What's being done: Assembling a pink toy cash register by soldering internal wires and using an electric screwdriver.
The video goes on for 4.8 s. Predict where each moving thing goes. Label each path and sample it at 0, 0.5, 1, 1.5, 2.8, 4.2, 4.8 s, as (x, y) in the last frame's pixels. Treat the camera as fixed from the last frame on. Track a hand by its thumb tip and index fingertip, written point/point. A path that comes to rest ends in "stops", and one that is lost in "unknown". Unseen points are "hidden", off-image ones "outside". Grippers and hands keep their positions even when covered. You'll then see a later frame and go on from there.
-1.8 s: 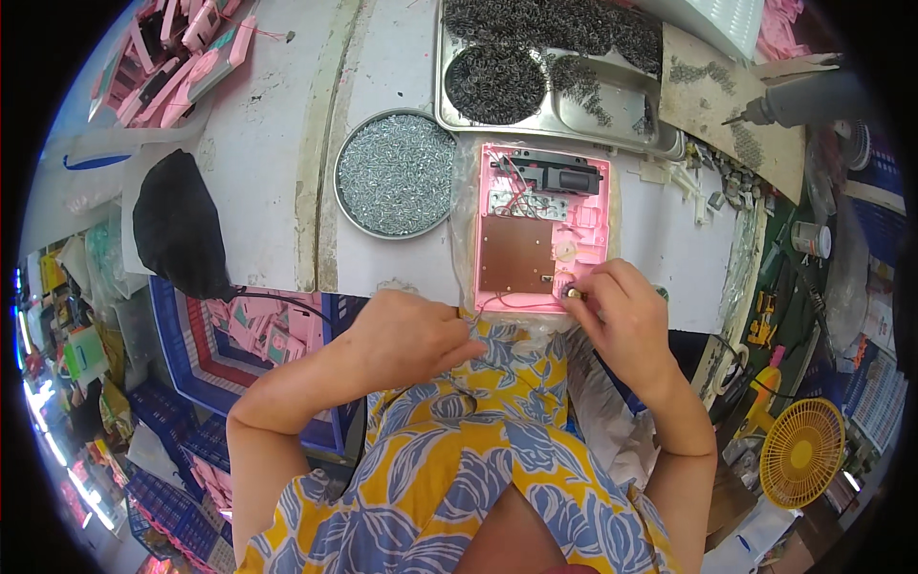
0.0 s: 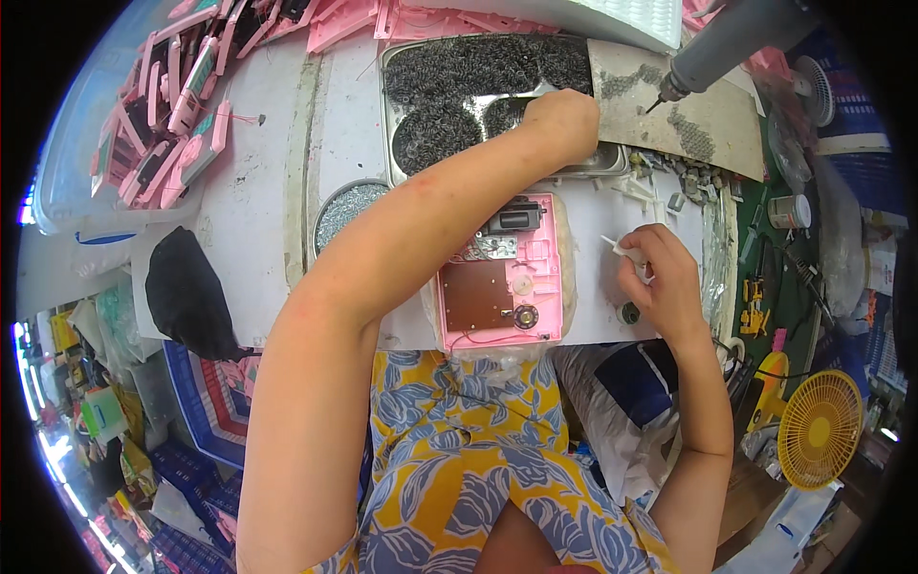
white plastic latch: (628, 254) (624, 255) (560, 323) (598, 326) (532, 283) hidden (536, 284)
left hand: (578, 138)/(575, 129) (572, 130)/(572, 122) (501, 318)/(524, 316) (524, 296)/(516, 292) (514, 342)/(522, 295) (579, 251)/(578, 259) (612, 122)/(601, 116)
right hand: (630, 261)/(631, 246) (634, 266)/(633, 247) (572, 343)/(574, 316) (599, 351)/(599, 316) (551, 301)/(547, 291) (591, 274)/(596, 226) (631, 271)/(629, 250)

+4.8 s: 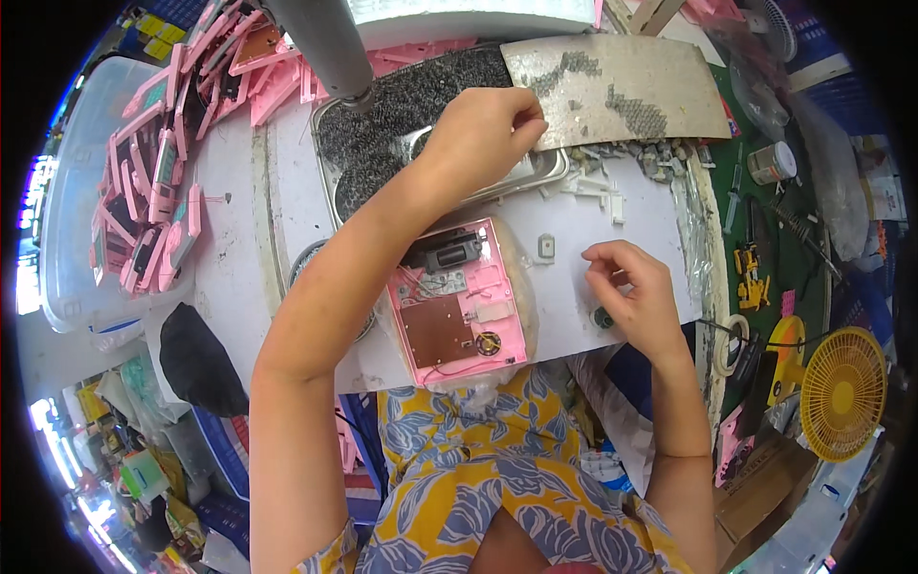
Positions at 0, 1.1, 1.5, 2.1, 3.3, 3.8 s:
small silver motor: (546, 247) (614, 266) (625, 273) (649, 281) (621, 313) (514, 348)
left hand: (541, 125)/(531, 121) (536, 76)/(527, 72) (530, 88)/(501, 65) (598, 87)/(607, 89) (509, 369)/(515, 359) (501, 371)/(498, 340)
right hand: (596, 275)/(590, 254) (619, 293)/(604, 247) (625, 303)/(614, 255) (646, 307)/(639, 260) (619, 330)/(615, 294) (525, 367)/(510, 322)

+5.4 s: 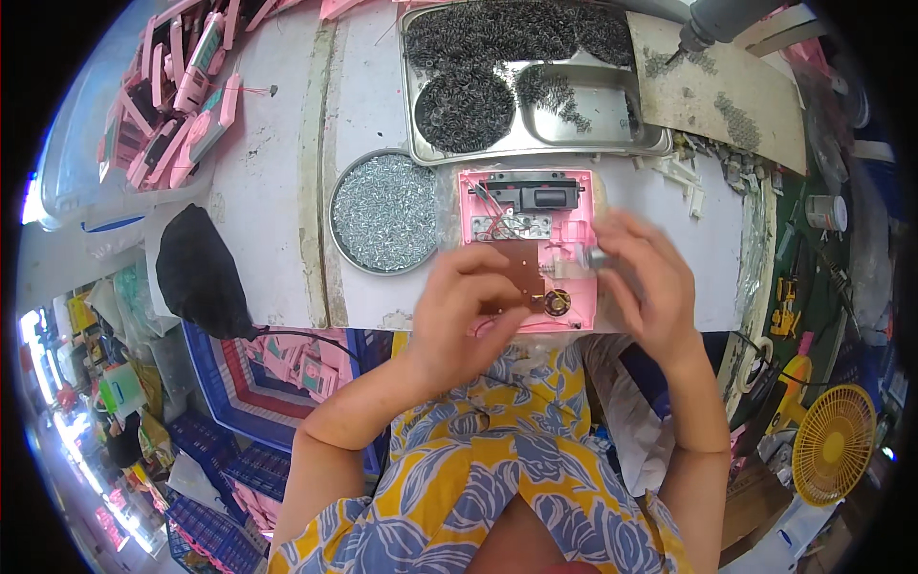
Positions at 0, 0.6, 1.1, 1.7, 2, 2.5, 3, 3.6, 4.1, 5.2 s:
small silver motor: (600, 258) (583, 233) (583, 234) hidden hidden hidden hidden (578, 230) stops
black soldering iron: (838, 298) (838, 298) (838, 298) (838, 298) (838, 298) (838, 298) (838, 298) (838, 298) (846, 403) (657, 315)
thin red wire: (496, 210) (496, 210) (496, 210) (500, 216) (513, 230) (561, 237) (579, 234) (551, 253) (557, 254) (583, 239)
left hand: (523, 308)/(518, 294) (488, 285)/(487, 275) (487, 286)/(485, 275) (483, 272)/(482, 266) (492, 267)/(492, 262) (522, 243)/(518, 233) (564, 250)/(574, 232) (546, 255)/(549, 250) (543, 255)/(542, 250) (570, 248)/(567, 243)
right hand: (598, 286)/(598, 257) (588, 252)/(590, 222) (588, 250)/(589, 222) (537, 252)/(540, 238) (541, 246)/(544, 239) (563, 245)/(566, 236) (582, 244)/(588, 236) (827, 334)/(830, 331) (853, 388)/(851, 378) (644, 319)/(660, 302)

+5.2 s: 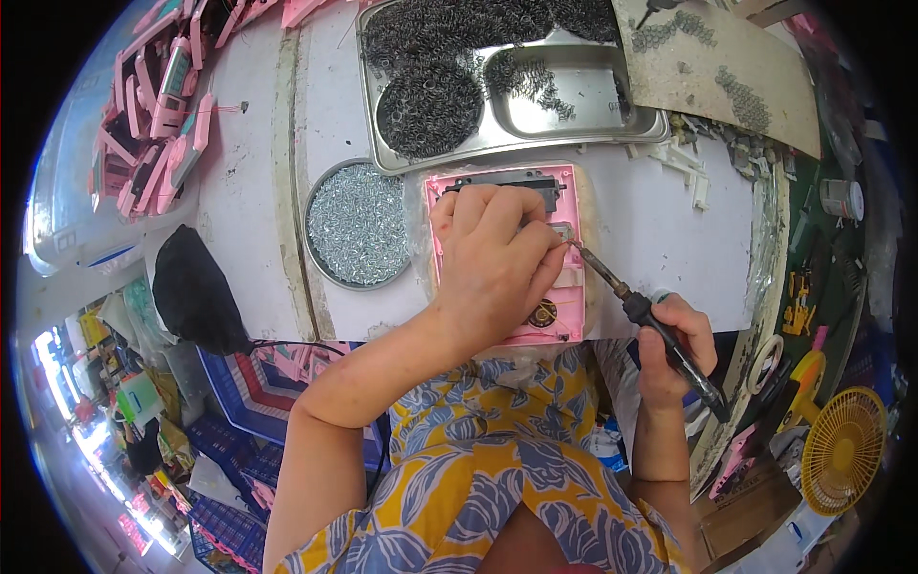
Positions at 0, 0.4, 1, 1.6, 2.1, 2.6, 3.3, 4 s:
right hand: (639, 327)/(656, 308) (637, 332)/(655, 311) (640, 330)/(658, 309) (635, 333)/(656, 316) (633, 330)/(655, 316) (652, 333)/(675, 313) (649, 329)/(671, 311) (630, 315)/(653, 300)

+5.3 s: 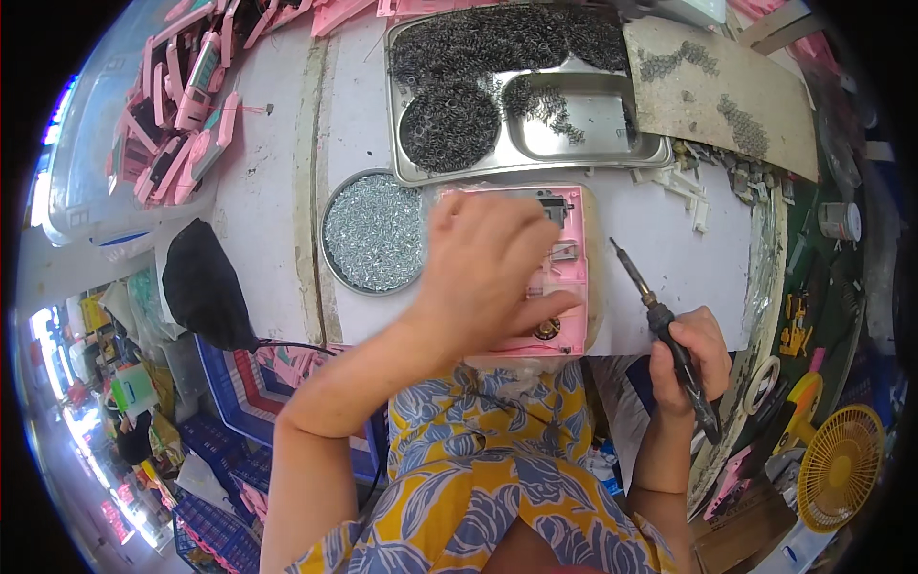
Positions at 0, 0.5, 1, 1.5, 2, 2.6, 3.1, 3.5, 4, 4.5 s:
black soldering iron: (668, 331) (677, 312) (594, 220) (584, 215) (662, 280) (624, 303) (621, 301) (628, 298) (619, 292) (620, 292)
thin dark wire: hidden (477, 233) (535, 255) (531, 259) (528, 239) (524, 234) stops
left hand: (555, 277)/(542, 244) (471, 258)/(463, 246) (523, 264)/(521, 258) (521, 267)/(518, 265) (517, 249)/(507, 245) (514, 244)/(499, 246) stops
right hand: (652, 338)/(675, 325) (665, 331)/(692, 304) (555, 268)/(581, 202) (540, 258)/(561, 190) (648, 300)/(661, 264) (613, 318)/(624, 292) (611, 319)/(623, 292) (617, 308)/(627, 283) (606, 301)/(615, 278) (605, 299)/(615, 276)

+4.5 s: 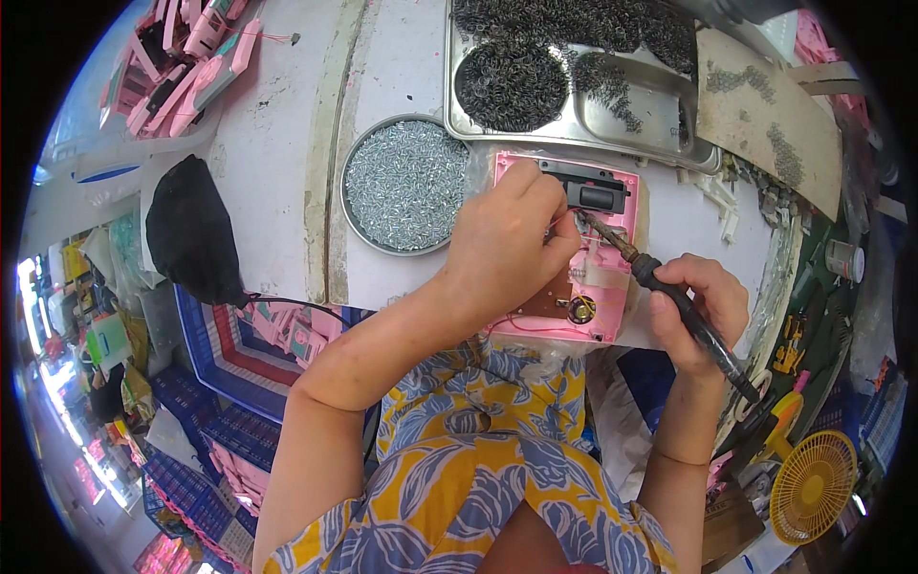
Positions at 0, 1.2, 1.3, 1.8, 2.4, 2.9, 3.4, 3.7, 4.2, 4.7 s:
black soldering iron: (666, 288) (728, 337) (731, 342) (723, 338) (672, 372) (669, 369) (666, 371) (681, 380) (694, 381) (681, 375)
left hand: (560, 217)/(551, 214) (580, 319)/(586, 302) (585, 314)/(590, 302) (588, 300)/(589, 291) (578, 299)/(583, 290) (580, 303)/(585, 295) (571, 308)/(583, 294) (574, 307)/(585, 293) (581, 307)/(601, 294) (577, 310)/(587, 299)
right hand: (650, 292)/(664, 272) (727, 358)/(742, 333) (729, 359)/(745, 335) (722, 359)/(736, 335) (661, 384)/(675, 363) (659, 382)/(674, 362) (653, 380)/(669, 359) (671, 394)/(687, 373) (690, 402)/(702, 375) (675, 399)/(686, 369)

